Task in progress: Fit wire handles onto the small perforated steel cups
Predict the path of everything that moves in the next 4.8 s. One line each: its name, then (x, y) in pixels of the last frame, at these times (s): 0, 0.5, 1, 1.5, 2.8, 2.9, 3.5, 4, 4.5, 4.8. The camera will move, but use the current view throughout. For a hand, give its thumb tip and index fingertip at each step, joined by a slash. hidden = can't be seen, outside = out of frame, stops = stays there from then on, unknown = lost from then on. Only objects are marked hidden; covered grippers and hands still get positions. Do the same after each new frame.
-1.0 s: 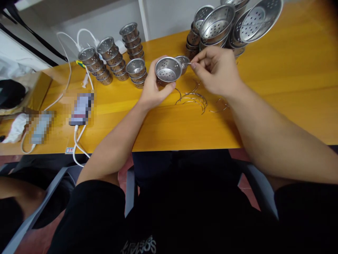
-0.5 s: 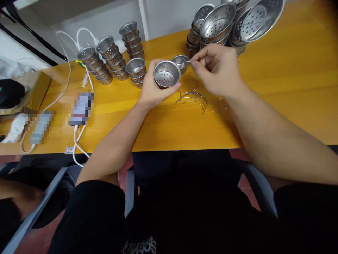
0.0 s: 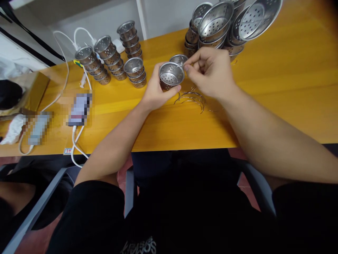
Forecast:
small perforated steel cup: (171, 75) (176, 79) (171, 78) (174, 80) (170, 76) (169, 75) (169, 75) (170, 76) (180, 58) (182, 58)
curved wire handle: (180, 67) (180, 69) (176, 74) (177, 75) (176, 68) (176, 67) (175, 72) (173, 78) hidden hidden
left hand: (176, 87)/(168, 63) (184, 91)/(176, 62) (175, 89)/(177, 72) (179, 91)/(177, 72) (174, 89)/(170, 67) (173, 89)/(168, 66) (174, 87)/(168, 62) (174, 89)/(170, 61) (176, 82)/(165, 61) (174, 88)/(168, 71)
right hand: (174, 70)/(182, 71) (171, 70)/(183, 71) (171, 74)/(178, 76) (171, 82)/(183, 78) (175, 73)/(178, 66) (175, 71)/(177, 67) (176, 80)/(173, 74) (171, 88)/(166, 81) (175, 66)/(183, 67) (175, 61)/(182, 63)

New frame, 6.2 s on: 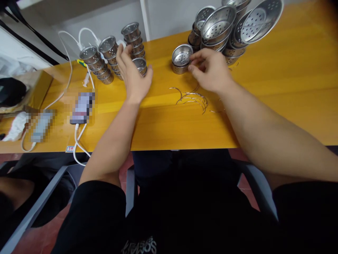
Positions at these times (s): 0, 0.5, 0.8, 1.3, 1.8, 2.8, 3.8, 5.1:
small perforated steel cup: (139, 66) (138, 65) (138, 67) (137, 65) (147, 59) hidden (178, 78) (177, 80)
curved wire handle: hidden (188, 94) (189, 95) (190, 89) (196, 58) (186, 63) (183, 69) (181, 75)
left hand: (145, 64)/(132, 38) (149, 68)/(130, 55) (148, 69)/(128, 57) (145, 69)/(131, 60) (160, 70)/(141, 46) unknown
right hand: (186, 70)/(185, 62) (194, 98)/(193, 86) (197, 97)/(197, 97) (194, 91)/(192, 91) (195, 62)/(197, 63) (182, 62)/(191, 67) (177, 70)/(187, 72) (176, 84)/(187, 78)

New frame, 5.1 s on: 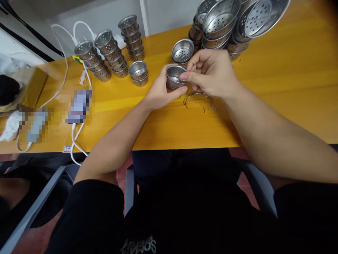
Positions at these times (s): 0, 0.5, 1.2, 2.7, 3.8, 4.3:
small perforated steel cup: (176, 77) (176, 77) (173, 73) (174, 68) (184, 44) (184, 42)
left hand: (181, 90)/(179, 67) (180, 89)/(178, 66) (179, 83)/(172, 55) (172, 80)/(167, 56) (177, 86)/(173, 70) (171, 70)/(164, 51)
right hand: (176, 81)/(188, 75) (173, 83)/(183, 76) (178, 72)/(180, 71) (177, 76)/(178, 73) (177, 69)/(179, 53) (178, 70)/(179, 52)

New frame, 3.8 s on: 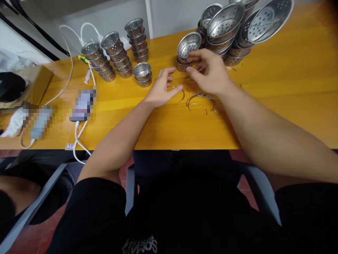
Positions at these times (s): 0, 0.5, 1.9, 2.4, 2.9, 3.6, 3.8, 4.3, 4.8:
small perforated steel cup: (142, 72) (142, 72) hidden hidden hidden (147, 67) (146, 65) (177, 79) (177, 80)
small perforated steel cup: (145, 83) (145, 83) hidden hidden hidden hidden hidden (148, 74) (148, 74)
curved wire handle: hidden hidden (196, 96) (191, 99) (188, 89) (186, 87) (187, 81) (192, 60) (195, 57)
left hand: (181, 87)/(177, 71) (175, 72)/(169, 53) unknown
right hand: (181, 70)/(183, 56) (182, 72)/(183, 54) (198, 103)/(202, 94) (199, 100)/(199, 97) (196, 93)/(197, 88) (194, 92)/(196, 87) (188, 86)/(196, 82) (199, 61)/(199, 64) (196, 60)/(201, 64)

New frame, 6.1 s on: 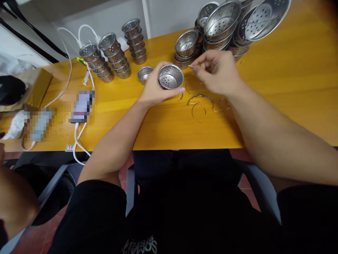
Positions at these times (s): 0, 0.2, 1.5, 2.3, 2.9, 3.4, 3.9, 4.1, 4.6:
small perforated steel cup: (171, 77) (170, 76) (174, 77) (178, 81) (176, 80) (176, 80) (174, 78) (172, 76) (171, 76)
curved wire handle: (186, 67) (186, 67) (183, 66) (181, 72) (179, 74) (179, 74) (178, 70) (178, 68) (176, 71)
left hand: (184, 89)/(175, 67) (180, 87)/(171, 64) (178, 92)/(174, 67) (185, 95)/(179, 70) (181, 88)/(179, 72) (178, 89)/(179, 72) (178, 86)/(176, 69) (176, 83)/(172, 67) (176, 82)/(172, 63)
right hand: (182, 70)/(189, 71) (182, 70)/(189, 71) (178, 70)/(186, 70) (173, 76)/(181, 74) (176, 85)/(186, 80) (175, 88)/(186, 81) (179, 79)/(182, 72) (176, 78)/(181, 68) (175, 87)/(177, 77)

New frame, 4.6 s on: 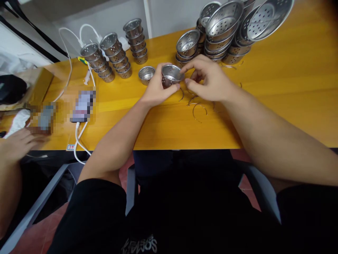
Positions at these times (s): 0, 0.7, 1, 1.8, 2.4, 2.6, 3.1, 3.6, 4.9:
small perforated steel cup: (172, 75) (187, 64) (180, 73) (190, 62) stops
small perforated steel cup: (147, 75) (147, 75) (147, 75) (147, 75) (151, 75) (153, 75) (154, 75) (159, 76) (161, 75)
curved wire handle: (230, 67) (230, 67) (230, 67) (230, 67) (230, 67) (230, 67) (217, 79) hidden (190, 94)
left hand: (177, 82)/(173, 63) (177, 81)/(170, 63) (178, 81)/(172, 66) (163, 73)/(154, 53) (157, 81)/(147, 61) (158, 82)/(148, 61) (159, 82)/(150, 62) (162, 84)/(154, 64) (164, 82)/(156, 63)
right hand: (176, 87)/(178, 77) (183, 77)/(187, 75) (182, 77)/(182, 77) (200, 68)/(192, 62) (236, 73)/(220, 66) (237, 76)/(222, 63) (224, 80)/(223, 80) unknown

